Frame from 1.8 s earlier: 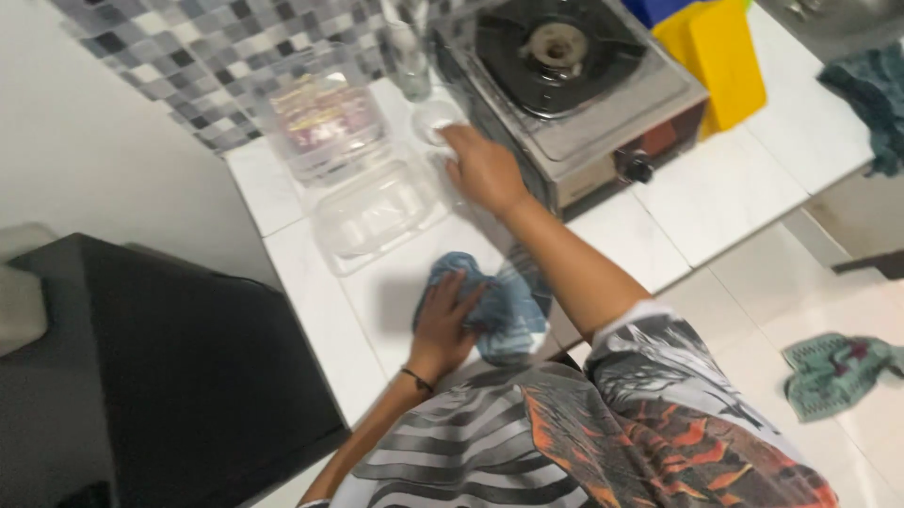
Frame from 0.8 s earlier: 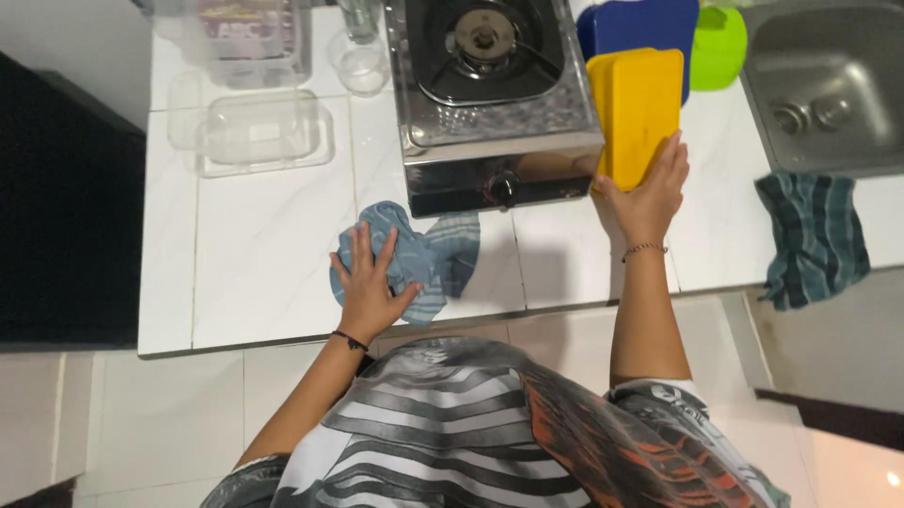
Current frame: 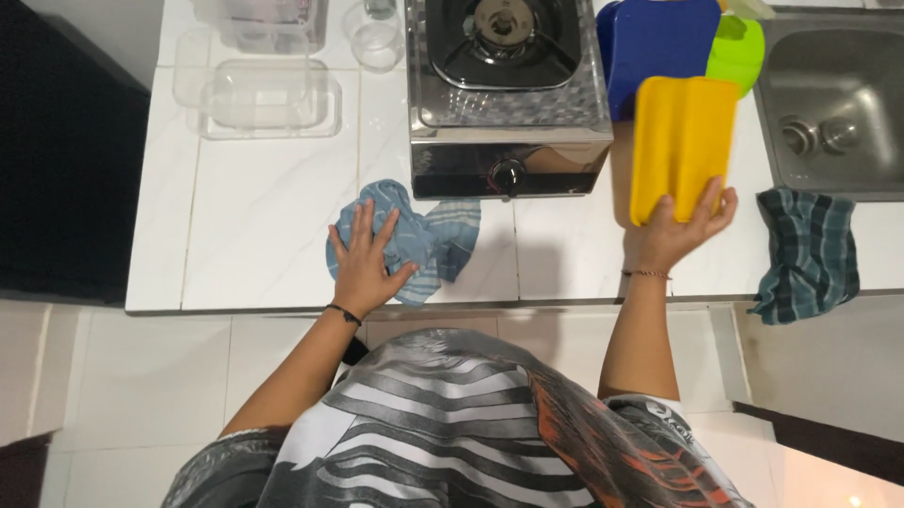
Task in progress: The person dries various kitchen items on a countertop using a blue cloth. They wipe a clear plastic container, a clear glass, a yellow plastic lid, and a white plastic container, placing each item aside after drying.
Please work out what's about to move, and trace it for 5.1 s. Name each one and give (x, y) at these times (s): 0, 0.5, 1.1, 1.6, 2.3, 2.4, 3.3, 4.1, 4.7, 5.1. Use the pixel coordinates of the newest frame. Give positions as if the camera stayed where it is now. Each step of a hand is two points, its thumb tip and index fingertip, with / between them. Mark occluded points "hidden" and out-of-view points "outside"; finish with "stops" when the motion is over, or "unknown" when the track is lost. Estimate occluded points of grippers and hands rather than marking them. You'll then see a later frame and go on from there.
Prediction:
yellow plastic container: (682, 147) (675, 202) (359, 267) (186, 228) (156, 202) (153, 201) (166, 220) (213, 221) (229, 208) (243, 210)
blue striped cloth: (405, 241) (431, 243) (454, 298) (428, 259) (370, 257) (369, 258) (407, 263) (429, 257) (427, 274) (418, 273)
left hand: (416, 269)/(396, 213) (407, 270)/(351, 201) (309, 329)/(269, 222) (212, 225)/(185, 188) (232, 235)/(199, 192) (224, 235)/(198, 191) (238, 238)/(213, 194) (256, 204)/(210, 152) (317, 268)/(228, 214) (304, 262)/(234, 228)
right hand: (668, 202)/(717, 175) (728, 264)/(756, 230) (487, 224)/(474, 224) (361, 293)/(365, 253) (243, 249)/(241, 244) (240, 259)/(237, 244) (304, 235)/(300, 210) (324, 287)/(306, 232) (312, 279)/(298, 234) (312, 287)/(294, 246)

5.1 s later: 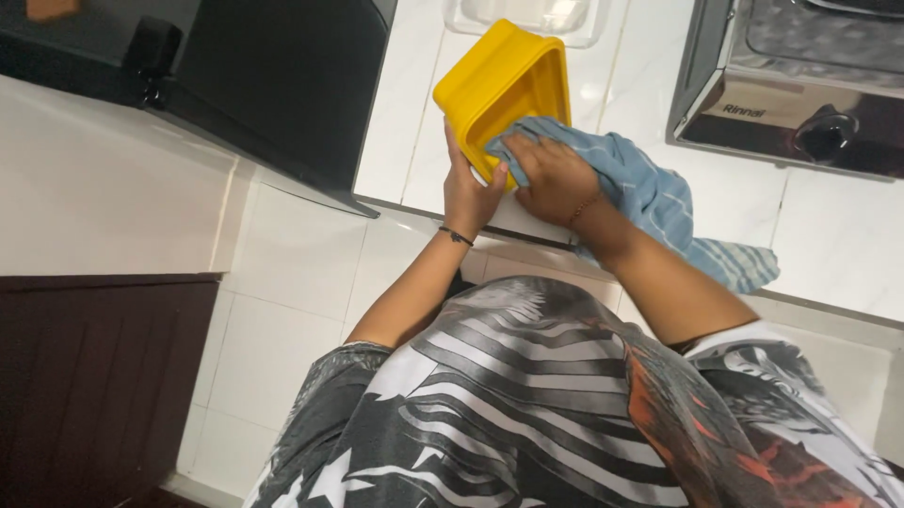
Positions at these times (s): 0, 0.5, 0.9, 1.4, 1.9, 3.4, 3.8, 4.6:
yellow plastic container: (504, 97) (514, 99) (518, 96) (516, 93) (519, 93) (513, 125) (524, 138) (521, 141)
blue striped cloth: (636, 195) (636, 204) (634, 206) (633, 206) (636, 201) (624, 232) (619, 192) (623, 148)
left hand: (504, 167)/(443, 121) (514, 170)/(462, 122) (511, 172)/(461, 120) (511, 170)/(460, 118) (511, 167)/(473, 118) (476, 178)/(456, 140) (462, 145)/(469, 136) (495, 211)/(488, 185)
right hand: (516, 195)/(504, 147) (513, 176)/(510, 144) (510, 199)/(501, 175) (511, 195)/(498, 165) (512, 188)/(510, 156) (478, 226)/(478, 199) (636, 123)/(634, 102) (546, 136)/(544, 92)

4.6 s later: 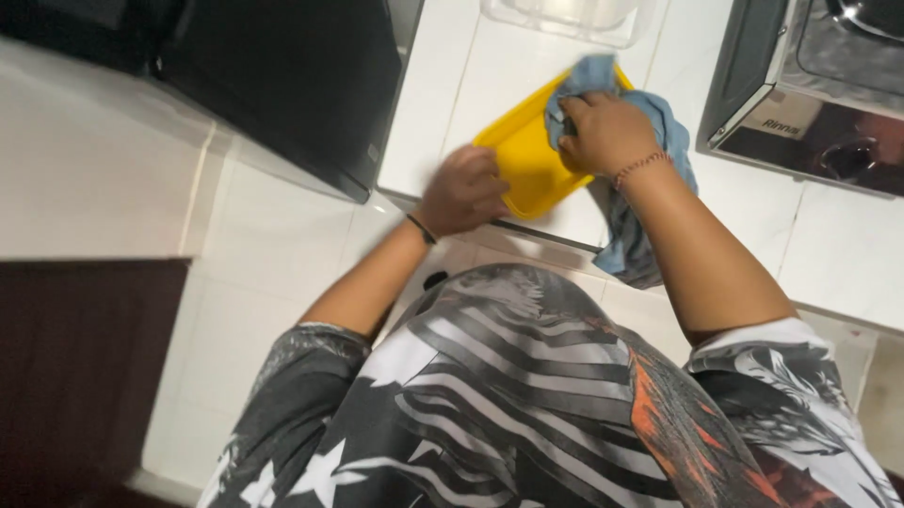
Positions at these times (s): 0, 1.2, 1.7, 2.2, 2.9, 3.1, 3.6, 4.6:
yellow plastic container: (540, 147) (555, 138) (559, 169) (568, 156) (558, 137) (556, 139) (558, 149) (550, 154)
blue striped cloth: (636, 162) (651, 165) (617, 150) (616, 81) (644, 167) (643, 167) (658, 181) (644, 184)
left hand: (507, 214)/(503, 187) (526, 221)/(535, 199) (517, 214)/(532, 198) (526, 211)/(546, 187) (522, 193)/(531, 158) (522, 191)/(533, 168) (522, 183)/(541, 175) (507, 214)/(488, 198)
right hand: (563, 144)/(564, 101) (559, 109)/(573, 74) (520, 159)/(517, 133) (626, 99)/(629, 70) (528, 148)/(533, 87) (523, 144)/(532, 84) (591, 183)/(601, 165) (522, 122)/(546, 113)

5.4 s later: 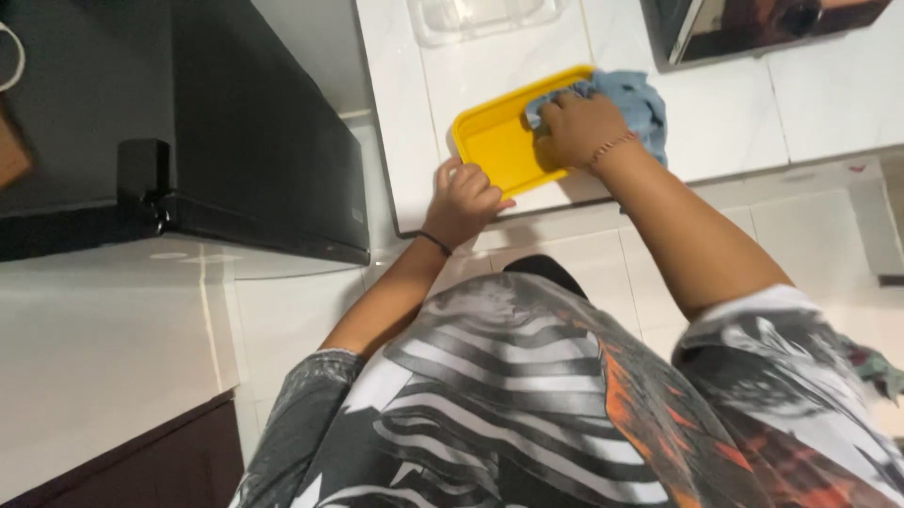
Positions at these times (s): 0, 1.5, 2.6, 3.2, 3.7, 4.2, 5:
yellow plastic container: (527, 134) (523, 116) (517, 118) (354, 89) (358, 94) (401, 95) (457, 65)
blue striped cloth: (627, 113) (625, 113) (608, 102) (577, 95) (558, 96) (573, 118) (519, 112)
left hand: (512, 206)/(489, 201) (513, 193)/(492, 189) (468, 136)/(474, 155) (276, 158)/(303, 155) (283, 153)/(306, 151) (328, 144)/(346, 138) (410, 111)/(423, 142)
right hand: (542, 141)/(547, 114) (536, 150)/(542, 144) (605, 110)/(605, 81) (543, 93)/(564, 34) (538, 62)/(531, 24) (556, 82)/(546, 56) (474, 152)/(447, 133)

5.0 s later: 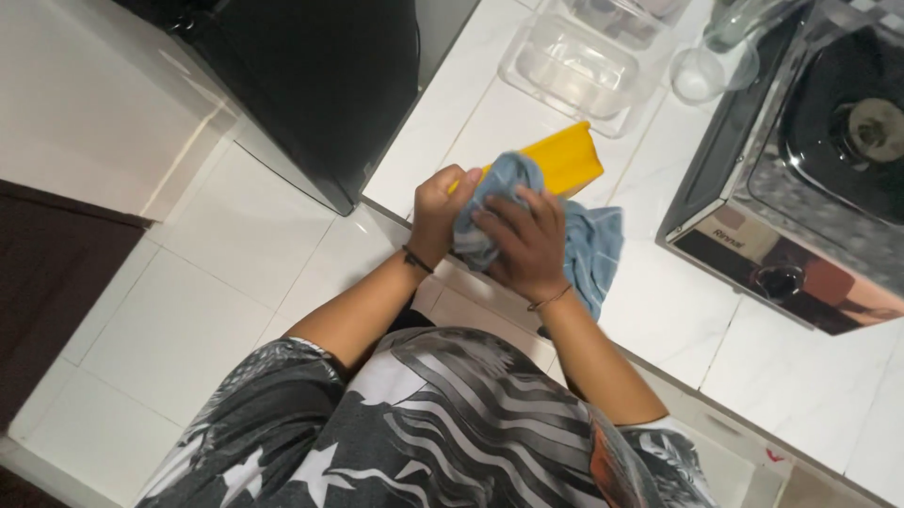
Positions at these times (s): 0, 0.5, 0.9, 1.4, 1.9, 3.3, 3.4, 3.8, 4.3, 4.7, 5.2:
yellow plastic container: (537, 167) (533, 188) (521, 177) (522, 158) (548, 186) (562, 204) (547, 205) (558, 191) (534, 191) (554, 185) (543, 201)
blue striped cloth: (558, 237) (562, 255) (559, 240) (578, 233) (602, 234) (578, 269) (553, 278) (563, 272) (656, 279) (625, 265) (620, 268)
left hand: (476, 171)/(468, 199) (479, 194)/(460, 215) (494, 170)/(502, 143) (547, 123)/(523, 137) (525, 143)/(508, 165) (482, 159)/(500, 176) (473, 153)/(487, 181) (466, 144)/(495, 162) (464, 154)/(473, 178) (489, 173)/(470, 191) (469, 166)/(464, 191)
right hand: (502, 238)/(494, 212) (525, 217)/(527, 202) (592, 185)/(594, 170) (597, 188)/(606, 153) (620, 185)/(629, 171) (518, 227)/(526, 213) (493, 235)/(493, 223) (526, 213)/(528, 207) (739, 194)/(743, 185) (603, 192)/(623, 177) (624, 189)/(623, 178)

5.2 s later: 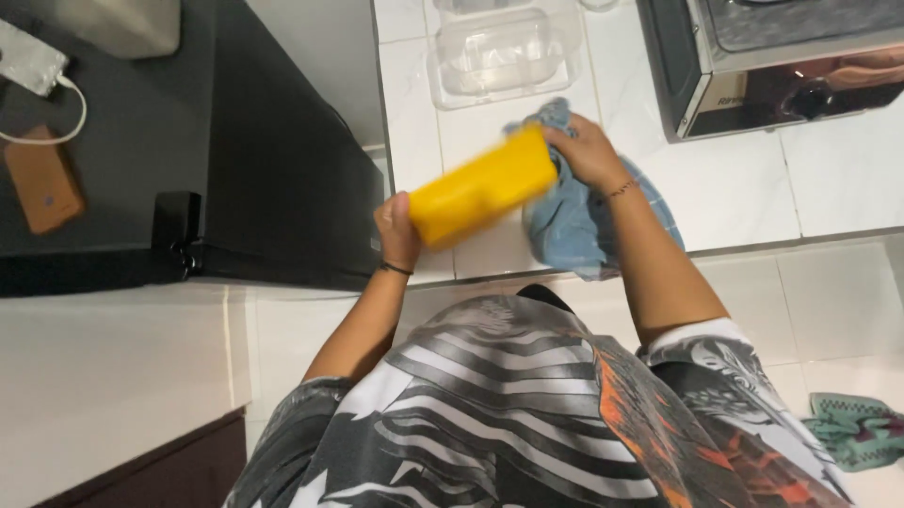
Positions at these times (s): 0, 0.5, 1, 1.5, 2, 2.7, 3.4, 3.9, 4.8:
yellow plastic container: (482, 189) (493, 196) (498, 189) (479, 156) (401, 134) (434, 137) (438, 121) (424, 121) (464, 203)
blue striped cloth: (586, 205) (593, 197) (622, 197) (598, 199) (547, 187) (572, 195) (557, 198) (556, 191) (619, 225)
left hand: (399, 200)/(413, 221) (430, 203)/(419, 192) (505, 187)/(484, 178) (439, 137)/(440, 162) (359, 157)/(384, 157) (387, 150)/(415, 131) (387, 158)/(416, 133) (369, 156)/(400, 136) (487, 254)/(477, 248)
right hand: (543, 135)/(539, 127) (554, 107)/(550, 114) (534, 119)/(545, 109) (594, 135)/(598, 134) (468, 254)/(433, 240) (505, 156)/(500, 152) (465, 233)/(456, 215) (496, 232)/(462, 221) (574, 196)/(564, 163)

